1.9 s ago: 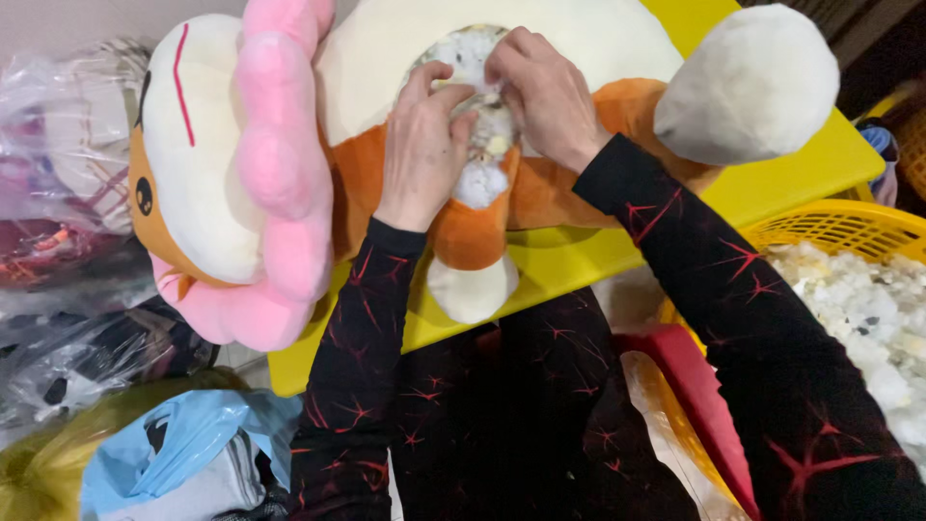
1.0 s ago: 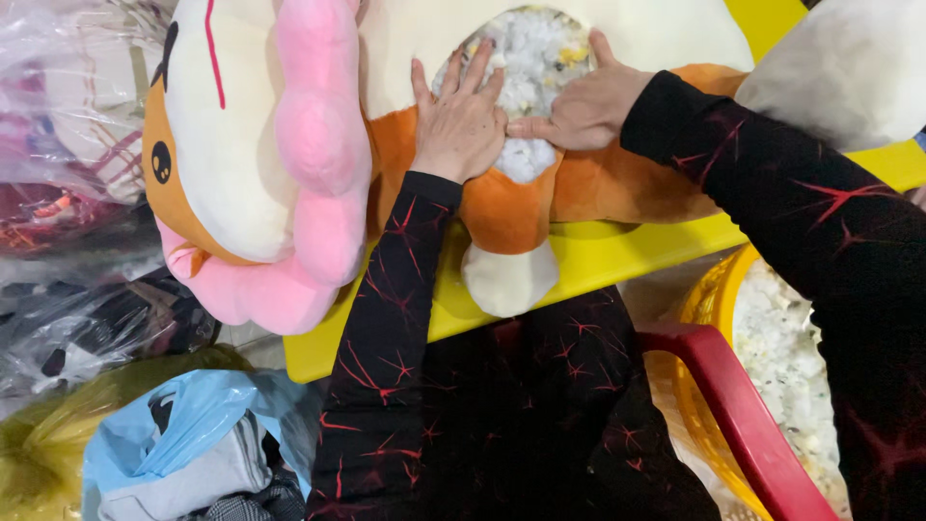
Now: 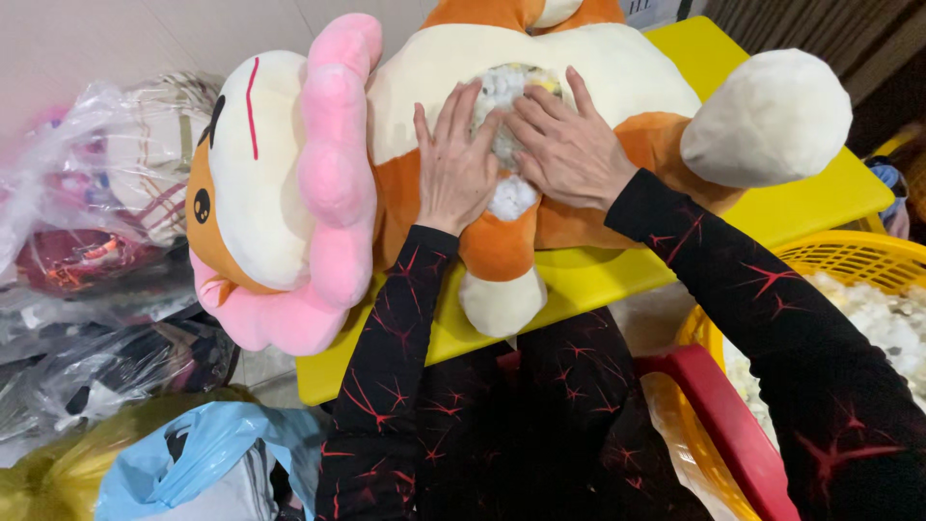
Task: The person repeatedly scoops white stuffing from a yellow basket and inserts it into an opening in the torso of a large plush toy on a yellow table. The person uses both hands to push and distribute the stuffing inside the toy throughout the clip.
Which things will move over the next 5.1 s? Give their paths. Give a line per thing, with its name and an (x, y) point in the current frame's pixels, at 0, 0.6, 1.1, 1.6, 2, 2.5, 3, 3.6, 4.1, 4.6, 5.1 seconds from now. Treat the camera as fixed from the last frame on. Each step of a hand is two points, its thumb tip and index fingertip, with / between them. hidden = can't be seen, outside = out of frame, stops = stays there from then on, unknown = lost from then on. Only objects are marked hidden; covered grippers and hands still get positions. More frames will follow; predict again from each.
plush lion with pink mane: (456, 159) (451, 156) (457, 152) (446, 150) (452, 153) (451, 160) (441, 175) (446, 164) (456, 146) (440, 147) (421, 144)
left hand: (485, 155)/(497, 113) (484, 143)/(479, 121) (487, 146)/(489, 125) (523, 149)/(556, 127) (510, 186)/(552, 156) (523, 191)/(547, 163) (532, 186)/(540, 177) (539, 181)/(566, 154) (607, 180)/(626, 106) (635, 209)/(645, 161) (638, 173)/(634, 133)
right hand: (517, 158)/(511, 113) (527, 166)/(589, 172) (530, 170)/(575, 158) (635, 195)/(648, 143) (654, 268)/(653, 253) (547, 244)/(544, 201) (516, 237)/(516, 224) (529, 248)/(515, 228) (694, 253)/(724, 246) (680, 189)/(721, 143) (663, 181)/(706, 151)

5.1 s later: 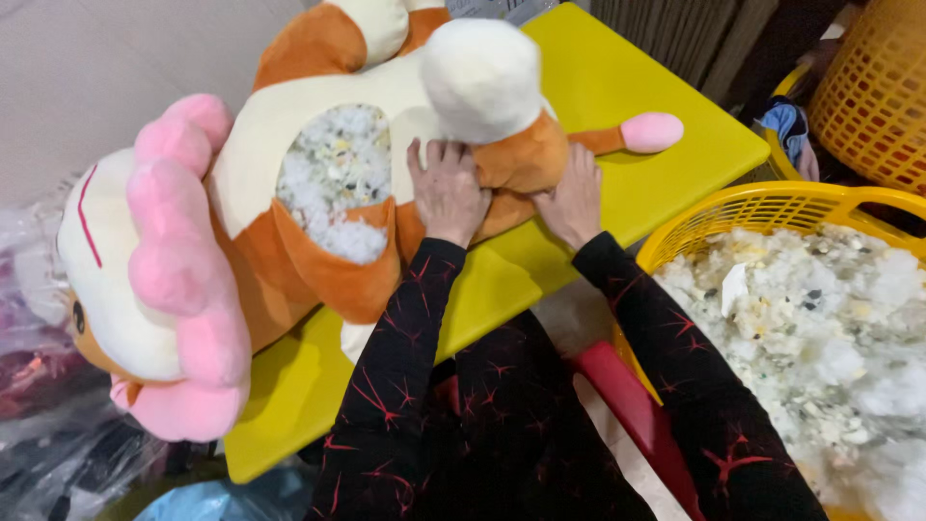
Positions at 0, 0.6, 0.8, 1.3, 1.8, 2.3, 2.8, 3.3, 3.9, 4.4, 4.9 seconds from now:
plush lion with pink mane: (297, 203) (311, 207) (316, 213) (350, 202) (371, 200) (317, 224) (315, 212) stops
clump of white stuffing: hidden hidden hidden hidden hidden hidden hidden hidden (772, 354) (765, 317) (339, 175)
left hand: (489, 185)/(471, 151) (319, 187)/(340, 159) (327, 187)/(337, 152) (343, 176)/(342, 163) (351, 178)/(352, 167) (339, 186)/(335, 147) (664, 342)/(678, 319) (744, 367)/(746, 336) (776, 351)/(781, 332) (765, 313)/(773, 286) (339, 161)/(313, 125)
right hand: (527, 185)/(556, 148) (423, 253)/(408, 237) (348, 205)/(328, 182) (404, 207)/(415, 199) (433, 182)/(444, 180) (368, 182)/(343, 174) (716, 390)/(718, 340) (695, 384)/(695, 381) (806, 357)/(805, 343) (807, 309)/(814, 307) (333, 162)/(334, 147)

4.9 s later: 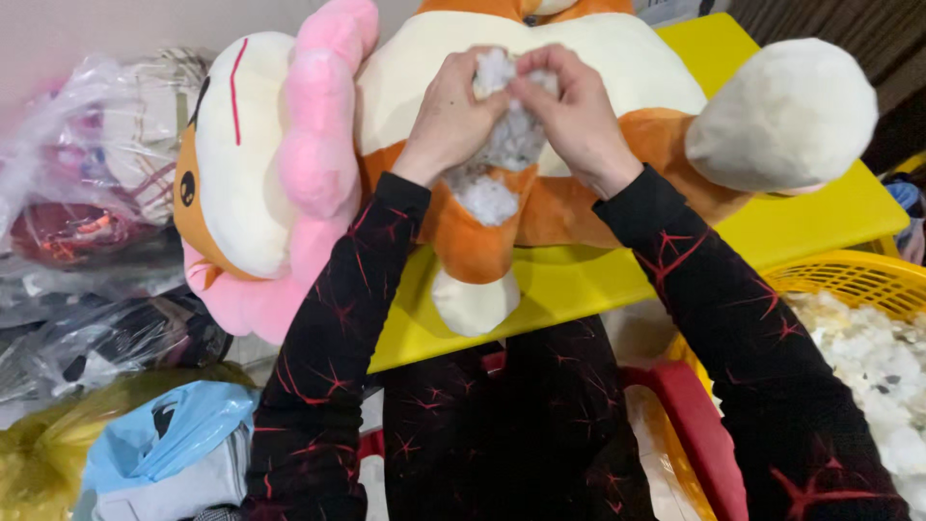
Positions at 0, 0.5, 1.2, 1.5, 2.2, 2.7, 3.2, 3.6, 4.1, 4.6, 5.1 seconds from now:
plush lion with pink mane: (449, 145) (437, 132) (440, 126) (442, 139) (480, 132) (506, 122) (487, 125) (436, 140) (440, 144) (420, 134) (449, 131)
left hand: (510, 84)/(494, 35) (476, 145)/(478, 139) (475, 141)/(488, 76) (514, 154)/(523, 117) (647, 236)/(642, 103) (623, 228)/(630, 154) (537, 186)/(565, 131) (458, 157)/(465, 133) (458, 147)/(456, 145) (448, 85)/(457, 78) (521, 131)/(531, 92)
right hand: (506, 84)/(510, 68) (497, 166)/(511, 161) (505, 163)/(501, 132) (539, 205)/(543, 167) (653, 239)/(747, 163) (729, 172)/(712, 134) (634, 276)/(633, 244) (514, 163)/(524, 164) (529, 165)/(552, 167) (485, 135)/(490, 111) (575, 144)/(554, 121)

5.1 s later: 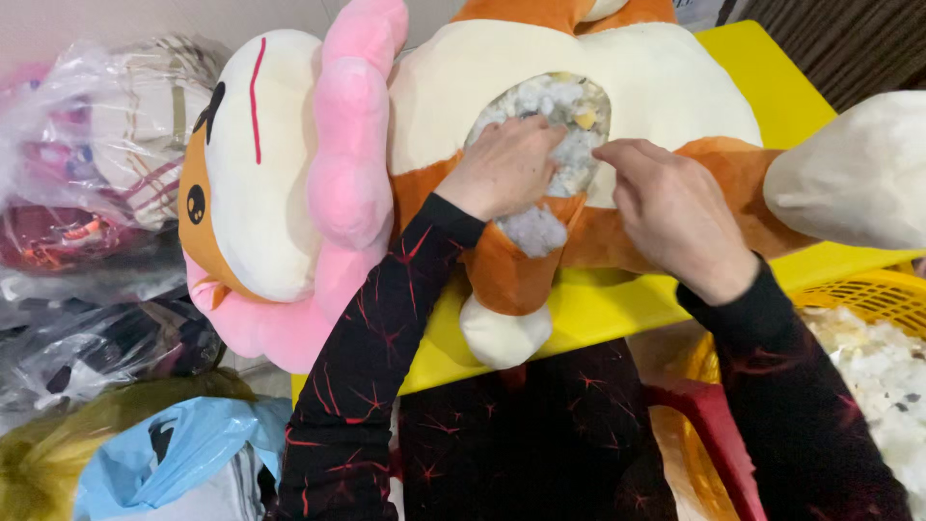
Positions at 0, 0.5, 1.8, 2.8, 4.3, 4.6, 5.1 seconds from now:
plush lion with pink mane: (477, 159) (472, 157) (505, 149) (492, 158) (372, 160) stops
left hand: (552, 159)/(563, 117) (560, 149)/(574, 131) (627, 222)/(640, 154) (635, 253)/(660, 120) (823, 453)/(850, 425) (910, 431)/(886, 419) outside
right hand: (624, 182)/(600, 157) (725, 330)/(685, 280) (741, 179)/(720, 153) (811, 169)/(808, 139) (851, 463)/(855, 443) outside outside

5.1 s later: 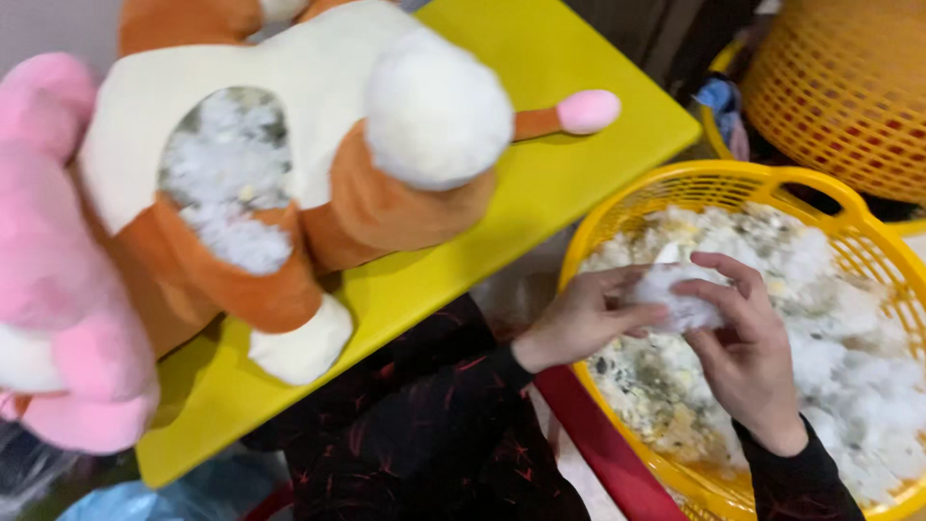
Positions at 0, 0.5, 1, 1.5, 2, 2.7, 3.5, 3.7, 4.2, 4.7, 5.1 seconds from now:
plush lion with pink mane: (188, 203) (171, 205) (251, 186) (210, 207) (245, 197) (303, 180) (224, 194) (228, 192) (258, 188) (191, 142) (199, 179)
clump of white stuffing: (674, 297) (198, 151) hidden hidden hidden hidden hidden hidden hidden hidden hidden
left hand: (664, 309)/(671, 270) (170, 182)/(148, 120) (265, 183)/(263, 180) (240, 219)/(229, 172) (280, 178)/(264, 133) (308, 156)/(268, 147) (266, 145)/(276, 125) (298, 146)/(310, 109) (370, 147)/(370, 141) (243, 104)/(269, 98) (310, 91)/(317, 63)
right hand: (691, 327)/(677, 284) (220, 191)/(189, 155) (336, 147)/(350, 153) (297, 202)/(272, 167) (305, 179)/(280, 139) (349, 132)/(354, 109) (291, 99)/(289, 80) (316, 88)/(343, 56) (319, 61)/(333, 57) (297, 82)/(315, 86) (322, 49)/(333, 62)

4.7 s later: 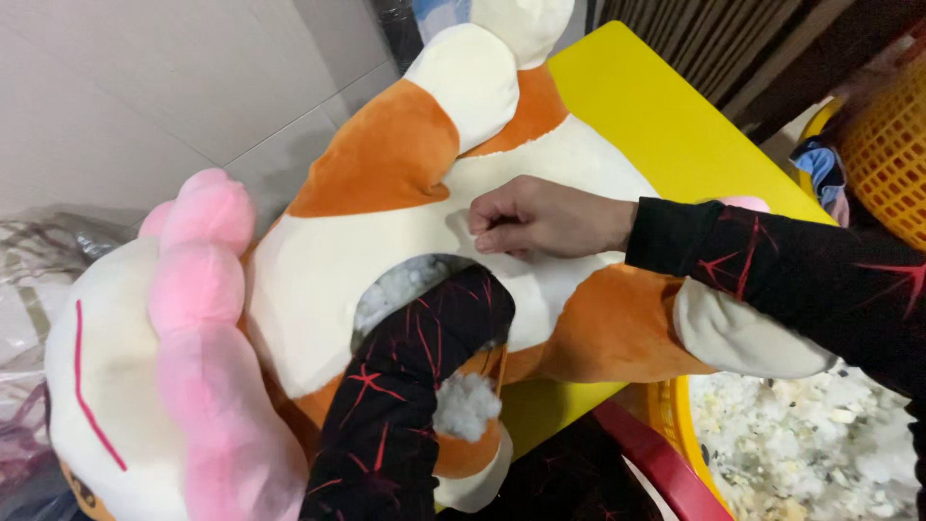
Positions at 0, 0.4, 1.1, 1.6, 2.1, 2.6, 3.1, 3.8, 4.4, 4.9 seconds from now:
plush lion with pink mane: (369, 333) (355, 354) (357, 374) (393, 323) (434, 283) (421, 305) (410, 321) (391, 318) (390, 336) (393, 339)
left hand: (454, 306)/(466, 281) (522, 278)/(527, 241) (363, 321)/(340, 256) (391, 302)/(389, 244) (390, 312)/(369, 247) (390, 301)/(368, 249) (392, 295)/(377, 245) (385, 291)/(365, 240) (524, 260)/(514, 204) (560, 275)/(532, 207)
right hand: (482, 245)/(499, 246) (510, 204)/(517, 215) (444, 318)/(435, 282) (439, 258)/(455, 217) (488, 230)/(506, 202) (483, 241)/(496, 209) (445, 259)/(453, 224) (466, 304)/(460, 271) (620, 239)/(586, 205) (670, 241)/(625, 215)

